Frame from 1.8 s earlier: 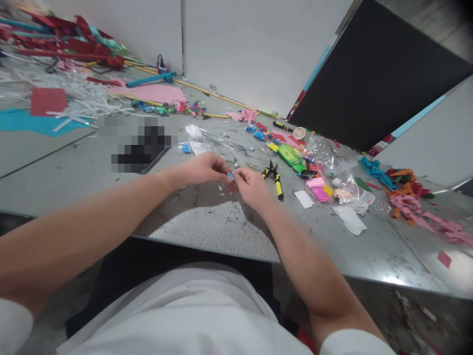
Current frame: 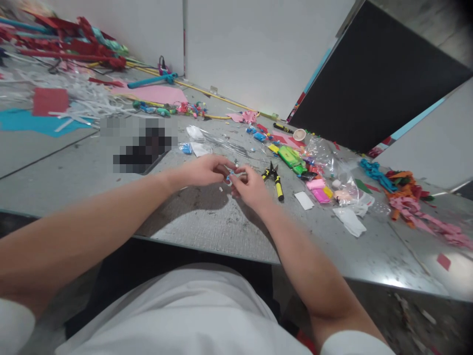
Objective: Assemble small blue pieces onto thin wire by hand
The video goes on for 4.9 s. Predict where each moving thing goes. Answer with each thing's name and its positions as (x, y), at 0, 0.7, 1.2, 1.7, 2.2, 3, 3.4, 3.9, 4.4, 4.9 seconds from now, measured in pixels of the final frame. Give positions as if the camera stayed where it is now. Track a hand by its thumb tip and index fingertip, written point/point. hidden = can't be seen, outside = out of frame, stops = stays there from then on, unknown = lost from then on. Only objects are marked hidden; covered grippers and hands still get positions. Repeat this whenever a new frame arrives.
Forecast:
right hand: (227, 176)/(232, 173) (230, 178)/(227, 177) (224, 177)/(227, 176) (224, 178)/(223, 171) (226, 178)/(231, 163) (230, 176)/(230, 179) (227, 177)/(231, 181) (229, 176)/(228, 180) (229, 181)/(222, 172) (228, 175)/(233, 175)

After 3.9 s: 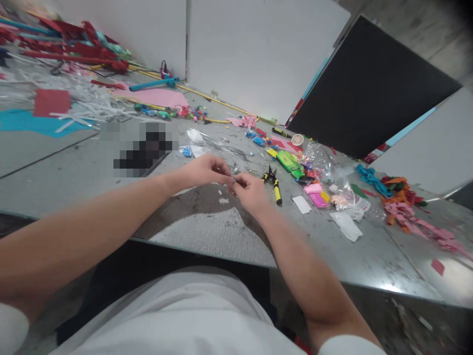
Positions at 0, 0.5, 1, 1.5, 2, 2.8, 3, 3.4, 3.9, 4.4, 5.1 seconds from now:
left hand: (234, 183)/(229, 181) (229, 182)/(229, 184) (227, 188)/(233, 187) (233, 171)/(226, 180) (235, 183)/(230, 187) (227, 180)/(230, 183) (229, 181)/(234, 184) (235, 182)/(232, 180) (227, 182)/(234, 182) (226, 184)/(239, 180) (231, 178)/(230, 178)
right hand: (228, 180)/(227, 184) (228, 185)/(222, 176) (228, 178)/(232, 179) (229, 177)/(226, 176) (226, 184)/(228, 181) (227, 182)/(226, 186) (228, 183)/(233, 188) (230, 183)/(228, 190) (227, 182)/(232, 186) (230, 179)/(235, 176) (231, 177)/(227, 177)

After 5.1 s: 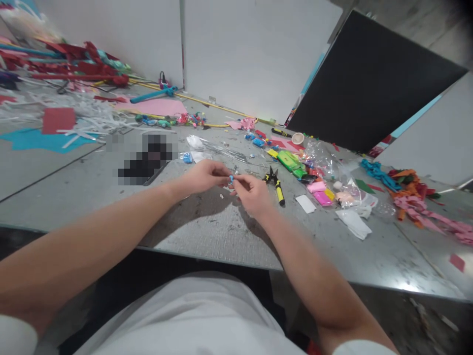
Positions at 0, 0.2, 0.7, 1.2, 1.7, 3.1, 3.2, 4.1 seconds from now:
left hand: (232, 181)/(232, 182) (232, 183)/(232, 183) (233, 185)/(234, 189) (226, 190)/(232, 191) (234, 183)/(231, 186) (230, 186)/(229, 187) stops

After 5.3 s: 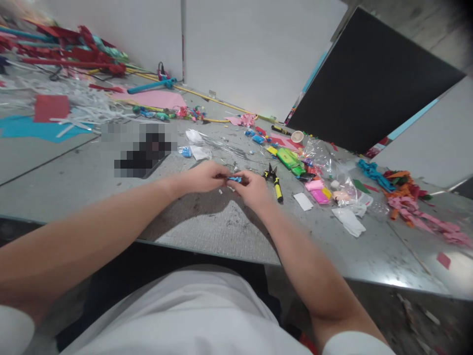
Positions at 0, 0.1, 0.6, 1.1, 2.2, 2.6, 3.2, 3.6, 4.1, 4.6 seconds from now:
small blue craft piece on thin wire: (236, 179) (236, 179) (232, 179) (229, 181) (232, 184) (233, 183) (228, 177) (225, 175) (227, 178) (230, 178)
right hand: (226, 181)/(229, 178) (228, 180)/(229, 178) (226, 181)/(220, 173) (225, 181)/(225, 177) (228, 176)/(229, 177) (228, 186)/(223, 164) (231, 180)/(229, 166) (222, 193)/(220, 190) (228, 180)/(228, 182) (229, 178)/(230, 181)

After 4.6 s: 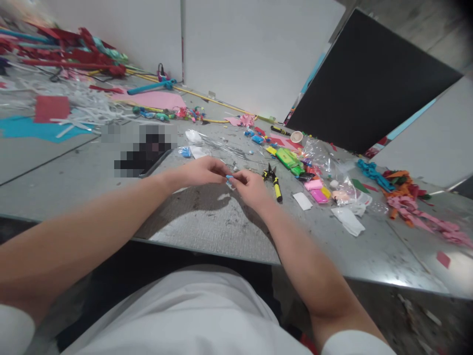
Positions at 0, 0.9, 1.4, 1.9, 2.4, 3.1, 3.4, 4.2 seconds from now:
right hand: (228, 178)/(230, 181) (226, 182)/(230, 186) (228, 183)/(221, 185) (229, 181)/(230, 188) (226, 180)/(229, 182) (233, 185)/(223, 177) (228, 181)/(225, 178) (230, 177)/(230, 173)

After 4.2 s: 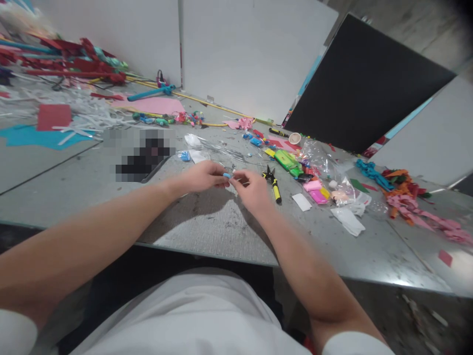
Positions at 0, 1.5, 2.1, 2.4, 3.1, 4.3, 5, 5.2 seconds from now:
small blue craft piece on thin wire: (227, 176) (211, 167) (211, 169) (212, 170) (214, 175) (219, 183) (215, 177) (214, 176)
left hand: (229, 181)/(226, 187) (218, 172)/(217, 172) (218, 171)/(215, 177) (218, 173)/(217, 177) (220, 181)/(220, 180) (229, 181)/(228, 184) (223, 174)/(223, 178) (224, 172)/(219, 178)
right hand: (230, 180)/(229, 176) (216, 207)/(226, 204) (221, 194)/(227, 193) (219, 202)/(226, 190) (228, 192)/(231, 193) (228, 181)/(227, 181) (237, 172)/(237, 174) (225, 188)/(227, 192)

